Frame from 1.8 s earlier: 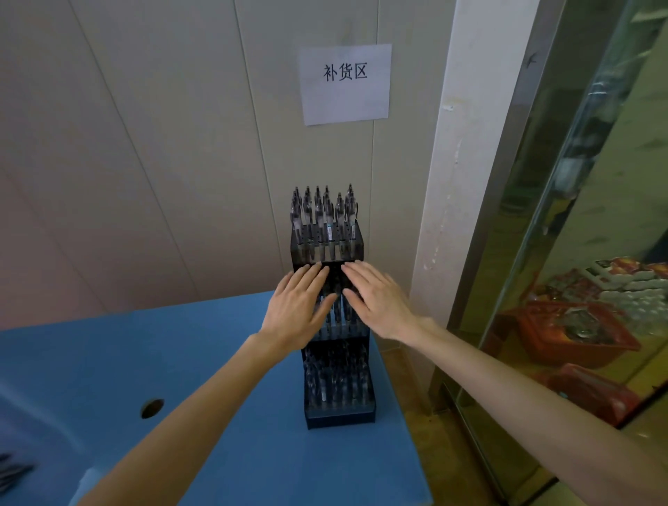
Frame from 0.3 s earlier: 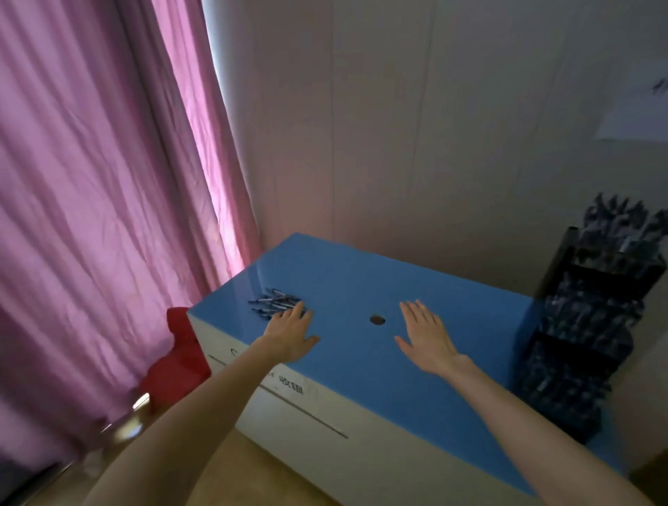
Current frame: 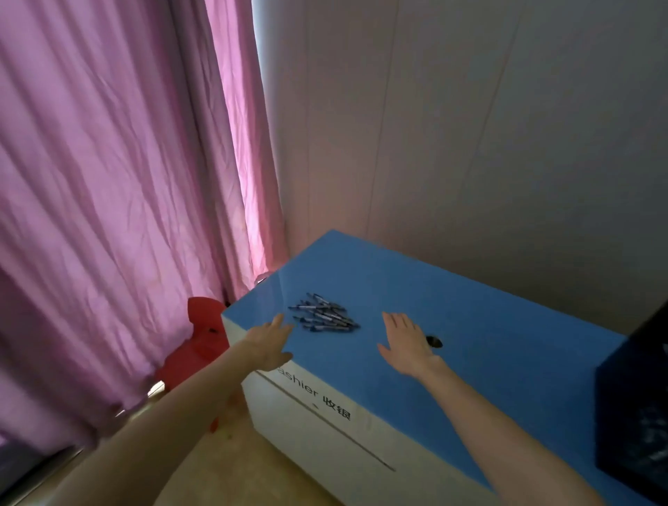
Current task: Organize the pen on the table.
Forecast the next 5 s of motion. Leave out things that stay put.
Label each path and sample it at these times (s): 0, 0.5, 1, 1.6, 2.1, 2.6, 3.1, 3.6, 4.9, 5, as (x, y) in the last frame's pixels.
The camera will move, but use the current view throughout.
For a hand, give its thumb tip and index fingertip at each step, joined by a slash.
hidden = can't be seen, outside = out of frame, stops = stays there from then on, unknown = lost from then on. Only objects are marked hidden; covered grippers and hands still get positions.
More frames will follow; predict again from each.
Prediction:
bunch of black gel pens: (325, 322) (325, 322) (325, 322) (327, 327) (330, 329) (330, 328) (328, 321) (326, 320) (344, 299) (338, 292)
bunch of black gel pens: (326, 307) (323, 312) (331, 322) (331, 317) (339, 315) (346, 310) (347, 313) (346, 316) (369, 320) (372, 319)
left hand: (292, 352)/(291, 320) (282, 314)/(286, 302) (297, 298)/(300, 283) (310, 306)/(310, 299) (317, 316)/(321, 297) (322, 331)/(330, 300) (322, 312)/(316, 280) (327, 309)/(314, 305) (340, 299)/(337, 294) (339, 292)/(333, 291)
right hand: (379, 340)/(387, 308) (330, 308)/(329, 300) (344, 308)/(345, 307) (327, 302)/(330, 296) (334, 307)/(345, 300) (337, 299)/(349, 296) (337, 299)/(352, 300) (334, 303)/(350, 297) (359, 301)/(366, 305) (362, 300)/(369, 305)

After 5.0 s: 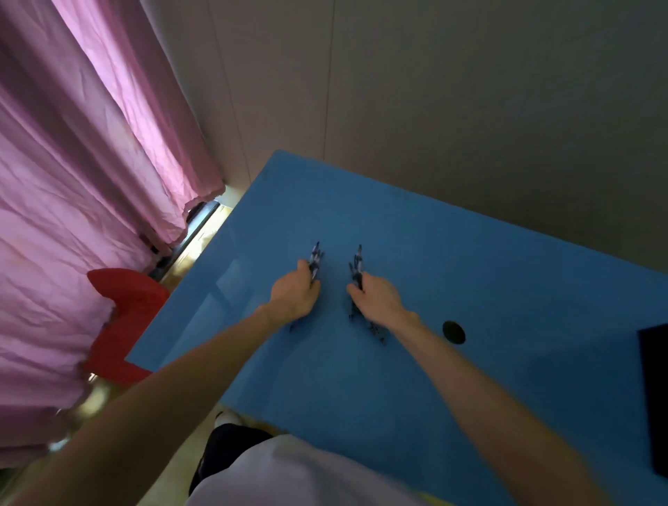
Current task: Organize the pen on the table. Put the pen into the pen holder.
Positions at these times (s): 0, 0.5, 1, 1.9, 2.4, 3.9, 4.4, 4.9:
bunch of black gel pens: (311, 271) (317, 267) (421, 318) outside outside outside outside outside
bunch of black gel pens: (360, 289) (388, 297) (551, 374) outside outside outside outside outside
left hand: (315, 278)/(305, 277) (327, 256)/(329, 261) (442, 301)/(453, 314) outside outside outside outside outside
right hand: (351, 285)/(363, 296) (380, 283)/(373, 297) (556, 348)/(531, 345) outside outside outside outside outside

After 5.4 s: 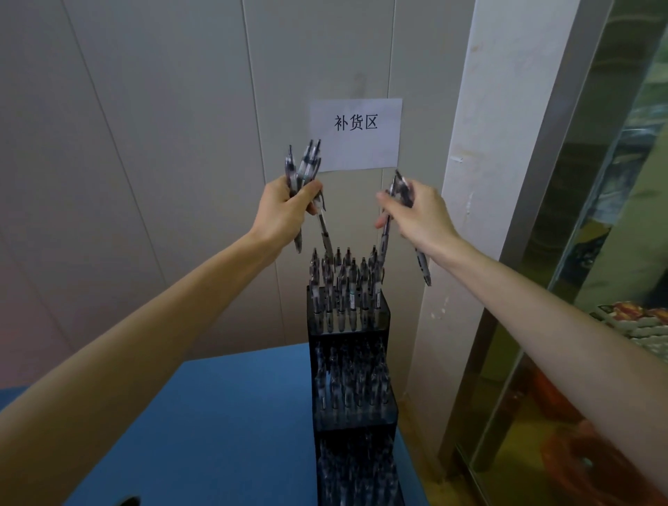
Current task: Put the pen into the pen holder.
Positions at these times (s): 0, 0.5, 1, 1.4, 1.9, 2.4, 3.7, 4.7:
bunch of black gel pens: (304, 188) (321, 213) (327, 234) (332, 239) (294, 196) (284, 211) (312, 227) (312, 211)
bunch of black gel pens: (403, 214) (406, 206) (395, 235) (388, 242) (402, 199) (388, 182) (381, 195) (373, 212)
left hand: (313, 182)/(316, 198) (328, 219)/(331, 222) (335, 244)/(330, 248) (342, 252)/(327, 259) (306, 183)/(314, 209) (300, 195)/(300, 220) (331, 225)/(331, 233) (330, 212)/(329, 213)
right hand: (381, 193)/(383, 202) (372, 190)/(374, 191) (359, 229)/(362, 237) (366, 235)/(375, 256) (388, 174)/(378, 190) (359, 177)/(357, 176) (346, 196)/(345, 201) (345, 228)/(348, 225)

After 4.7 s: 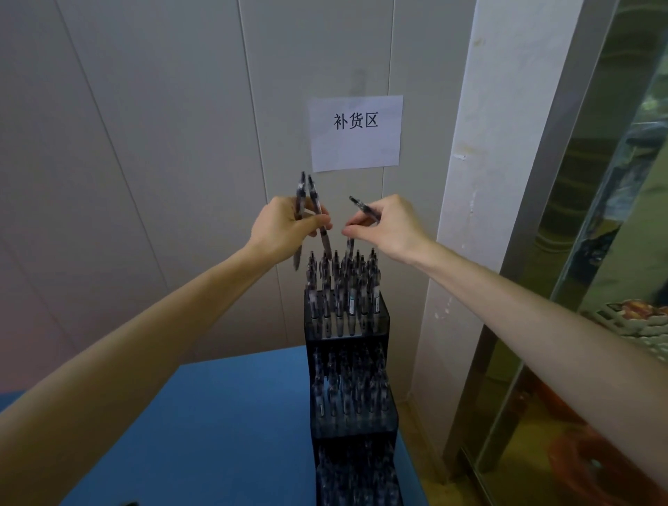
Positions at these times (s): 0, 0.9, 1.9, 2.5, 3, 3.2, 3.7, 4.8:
bunch of black gel pens: (308, 214) (306, 212) (314, 234) (325, 249) (302, 240) (273, 276) (315, 400) (293, 354)
bunch of black gel pens: (371, 214) (368, 227) (386, 229) (389, 276) (388, 335) (383, 389) (411, 409) (380, 352)
left hand: (326, 214)/(325, 215) (326, 218)/(316, 203) (336, 245)/(324, 250) (336, 247)/(316, 271) (310, 237)/(308, 264) (274, 287)/(292, 272) (323, 413)/(319, 373) (297, 351)/(292, 343)
right hand: (342, 231)/(346, 227) (343, 232)/(358, 245) (377, 205)/(384, 224) (392, 239)/(390, 257) (389, 297)/(387, 309) (387, 356)/(383, 360) (415, 387)/(412, 384) (373, 333)/(372, 333)

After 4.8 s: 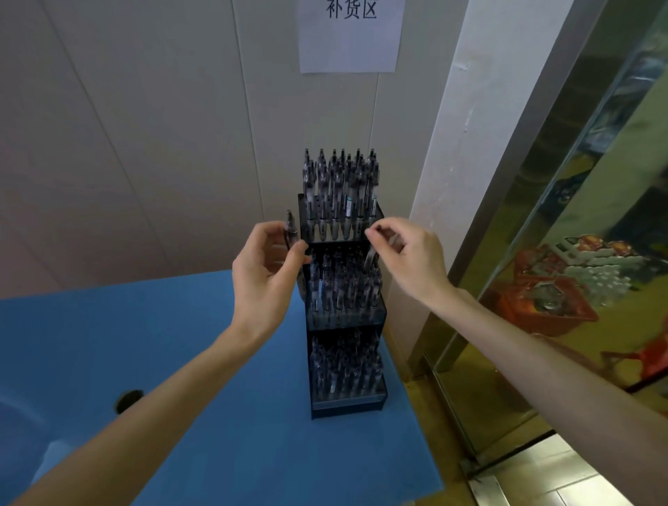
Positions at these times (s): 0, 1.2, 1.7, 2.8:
bunch of black gel pens: (293, 245) (323, 339) (327, 370) hidden
bunch of black gel pens: (376, 250) (387, 323) (385, 344) hidden
left hand: (298, 242)/(291, 235) (338, 327)/(343, 316) (335, 361)/(345, 355) (355, 387)/(337, 340)
right hand: (370, 232)/(368, 233) (406, 305)/(402, 301) (393, 329)/(391, 324) (357, 361)/(355, 329)

